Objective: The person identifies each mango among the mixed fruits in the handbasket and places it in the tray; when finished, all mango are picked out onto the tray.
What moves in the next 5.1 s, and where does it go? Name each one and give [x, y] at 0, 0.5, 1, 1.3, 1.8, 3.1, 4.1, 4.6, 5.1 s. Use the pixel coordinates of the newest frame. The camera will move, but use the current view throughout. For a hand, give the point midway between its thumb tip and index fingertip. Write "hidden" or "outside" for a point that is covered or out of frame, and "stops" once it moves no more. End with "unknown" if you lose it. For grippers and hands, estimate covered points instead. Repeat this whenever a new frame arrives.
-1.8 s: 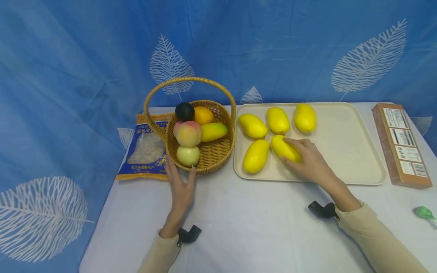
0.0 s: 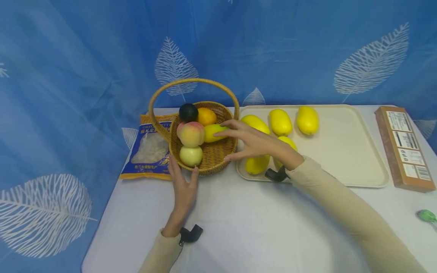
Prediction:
yellow mango with green tip: [214, 133] [212, 134] [212, 135] [213, 137] [216, 135] [233, 126] [330, 132] [338, 128] [336, 125]
right hand: [222, 148] [211, 149] [210, 151] [211, 151] [216, 146] [236, 138] [331, 138] [340, 132] [339, 126]

